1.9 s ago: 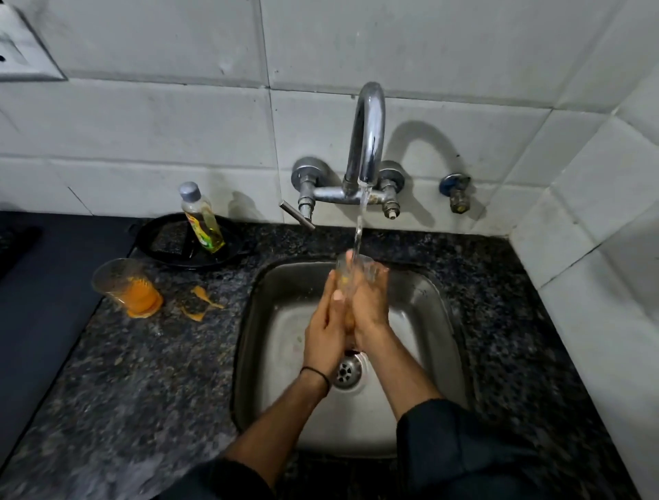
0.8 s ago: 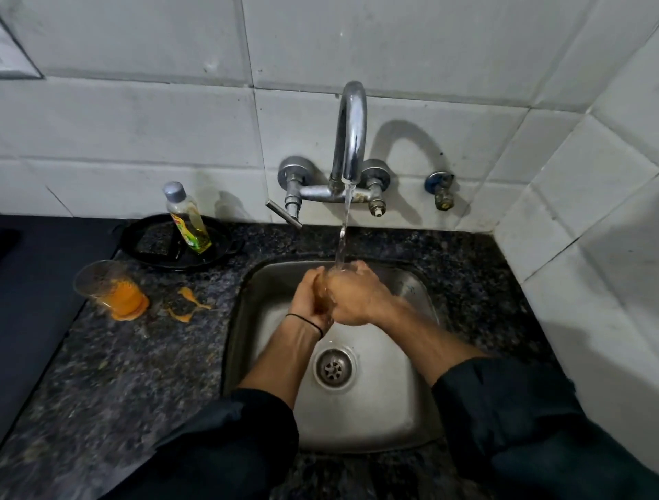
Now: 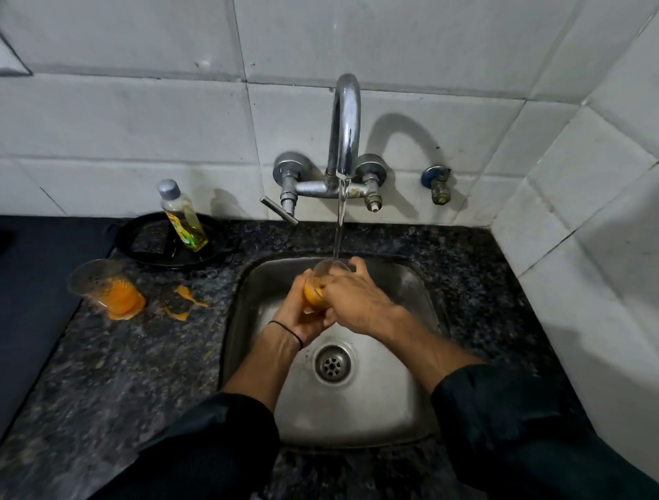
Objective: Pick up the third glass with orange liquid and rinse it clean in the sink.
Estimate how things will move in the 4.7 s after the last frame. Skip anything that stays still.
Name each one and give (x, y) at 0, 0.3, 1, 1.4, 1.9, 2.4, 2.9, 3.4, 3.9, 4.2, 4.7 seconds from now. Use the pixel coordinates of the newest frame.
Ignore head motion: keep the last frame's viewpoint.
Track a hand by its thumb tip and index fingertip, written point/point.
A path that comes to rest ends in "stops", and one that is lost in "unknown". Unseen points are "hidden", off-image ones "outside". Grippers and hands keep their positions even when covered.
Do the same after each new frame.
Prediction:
clear ribbed drinking glass: (324, 285) (324, 278) (337, 279) (317, 275) (335, 287) (324, 274) (307, 282) (319, 287) (322, 268) (318, 276) (326, 283)
left hand: (317, 273)/(338, 281) (321, 267)/(339, 274) (319, 266)/(341, 274) (310, 262)/(311, 264) (320, 259)/(320, 270) (313, 250)/(306, 256) (312, 269)/(297, 264) (322, 269)/(332, 283) (313, 256)/(332, 262) (311, 261)/(325, 279) (304, 272)/(330, 277)
right hand: (326, 302)/(314, 292) (325, 296)/(315, 282) (315, 288)/(312, 285) (312, 296)/(303, 278) (328, 323)/(317, 290) (309, 305)/(300, 271) (336, 269)/(331, 279) (335, 295)/(324, 298) (328, 294)/(317, 281) (334, 293)/(320, 285) (316, 301)/(307, 290)

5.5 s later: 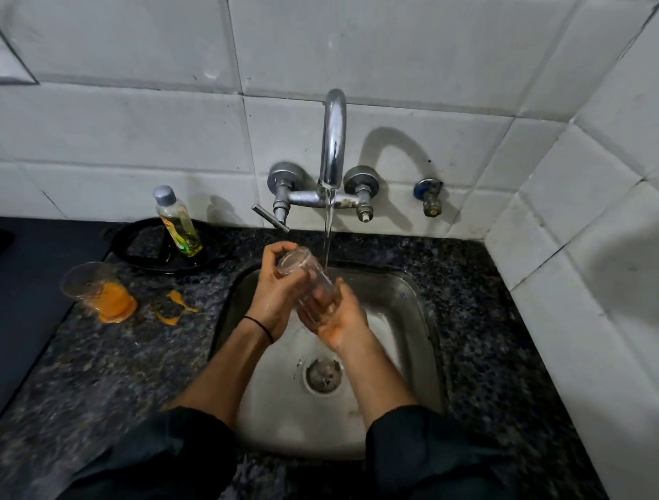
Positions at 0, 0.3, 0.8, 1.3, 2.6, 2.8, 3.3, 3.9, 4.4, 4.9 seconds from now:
clear ribbed drinking glass: (308, 280) (312, 281) (318, 276) (306, 296) (319, 297) (314, 309) (312, 311) (319, 305) (314, 307) (315, 293)
left hand: (311, 274)/(298, 250) (300, 277)/(315, 284) (303, 267)/(322, 273) (309, 275)/(319, 285) (342, 304)/(325, 283) (341, 299)/(341, 294) (334, 305)/(338, 298) (344, 311)/(328, 283) (338, 314)/(340, 297) (321, 329)/(332, 286)
right hand: (337, 278)/(313, 284) (300, 299)/(294, 301) (315, 300)/(301, 280) (323, 305)/(311, 299) (301, 262)/(316, 276) (295, 266)/(304, 280) (303, 256)/(315, 276) (300, 269)/(319, 274) (295, 273)/(311, 273) (347, 313)/(311, 308)

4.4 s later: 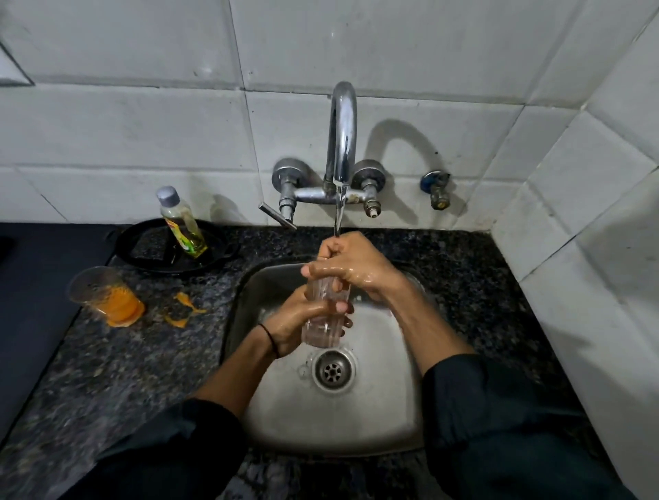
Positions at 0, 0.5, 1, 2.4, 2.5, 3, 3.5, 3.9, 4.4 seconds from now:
clear ribbed drinking glass: (325, 306) (325, 291) (329, 281) (320, 290) (319, 281) (317, 281) (318, 303) (335, 291) (343, 296)
left hand: (350, 312)/(350, 295) (332, 327)/(341, 283) (336, 301)/(340, 265) (318, 314)/(332, 280) (316, 309)/(332, 280) (312, 291)/(322, 262) (330, 272)/(339, 294) (343, 270)/(338, 244) (342, 258)/(341, 251)
right hand: (304, 272)/(321, 272) (357, 310)/(320, 306) (344, 309)/(319, 297) (335, 318)/(317, 306) (335, 309)/(315, 291) (312, 260)/(311, 265) (333, 260)/(334, 266) (344, 256)/(322, 271) (354, 260)/(346, 275)

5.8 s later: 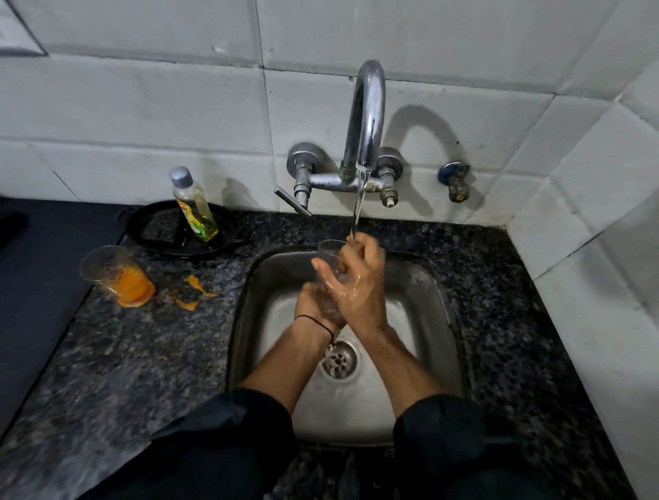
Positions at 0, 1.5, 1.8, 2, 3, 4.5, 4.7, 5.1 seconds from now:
clear ribbed drinking glass: (332, 278) (330, 281) (335, 278) (336, 270) (350, 274) (355, 272) (362, 276) (352, 307)
left hand: (324, 273)/(344, 270) (326, 261)/(338, 285) (318, 269)/(336, 276) (319, 258)/(341, 269) (334, 260)/(357, 274) (375, 279)/(358, 251) (383, 283)/(366, 254) (380, 303)/(363, 264)
right hand: (319, 260)/(336, 267) (344, 300)/(316, 288) (327, 287)/(316, 281) (333, 293)/(316, 278) (338, 292)/(329, 295) (372, 275)/(355, 283) (374, 285)/(355, 288) (316, 324)/(336, 273)

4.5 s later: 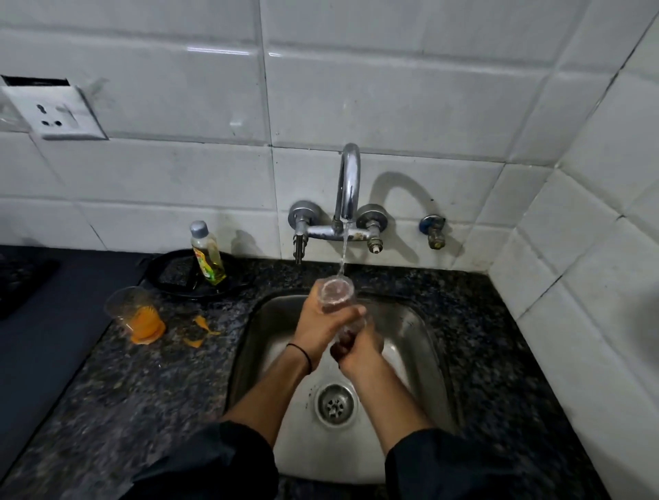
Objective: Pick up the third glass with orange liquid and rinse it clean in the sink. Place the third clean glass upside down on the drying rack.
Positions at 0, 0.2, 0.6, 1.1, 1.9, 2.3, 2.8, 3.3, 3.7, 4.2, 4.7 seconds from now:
clear ribbed drinking glass: (342, 307) (346, 308) (335, 327) (317, 329) (61, 244) outside (9, 243) (21, 243) (16, 250) (16, 257) (16, 257)
left hand: (361, 314)/(346, 290) (367, 317)/(352, 292) (362, 333)/(349, 300) (267, 335)/(274, 324) outside outside outside outside outside outside (81, 360)/(89, 341)
right hand: (360, 312)/(345, 320) (362, 321)/(345, 325) (308, 355)/(327, 309) (284, 358)/(311, 318) (2, 250)/(11, 246) outside outside outside/(4, 233) outside (4, 265)/(22, 244) (113, 326)/(135, 308)

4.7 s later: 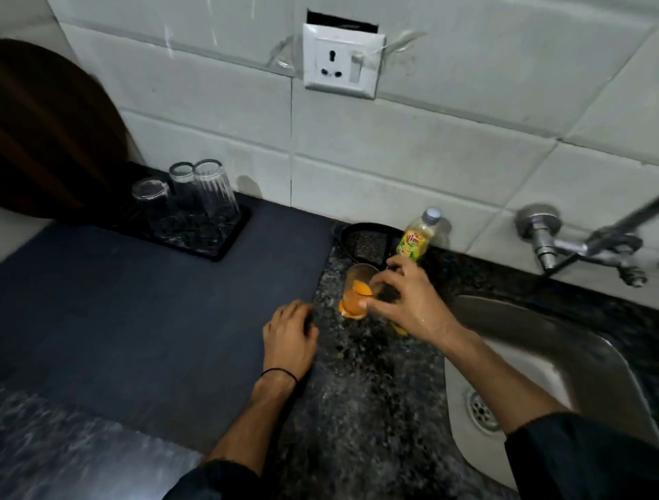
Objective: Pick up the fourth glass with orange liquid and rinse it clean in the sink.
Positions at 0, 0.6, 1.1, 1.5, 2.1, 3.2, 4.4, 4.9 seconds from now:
clear drinking glass: (358, 292) (448, 331) (610, 340) (599, 330) (571, 349) (555, 351) (560, 357) (555, 343)
chrome tap lever: (559, 267) (559, 267) (574, 264) (548, 267) (557, 267) stops
left hand: (311, 326)/(311, 307) (382, 343)/(378, 329) (623, 279)/(569, 283) (562, 257)/(562, 279) (595, 309)/(613, 337) (565, 333)/(561, 341) (608, 386)/(598, 371) (573, 358)/(560, 325)
right hand: (363, 306)/(371, 289) (454, 347)/(475, 346) (634, 348)/(655, 352) (629, 331)/(641, 334) (631, 318)/(584, 317) (576, 333)/(575, 334) (594, 322)/(597, 353) (582, 312)/(581, 341)

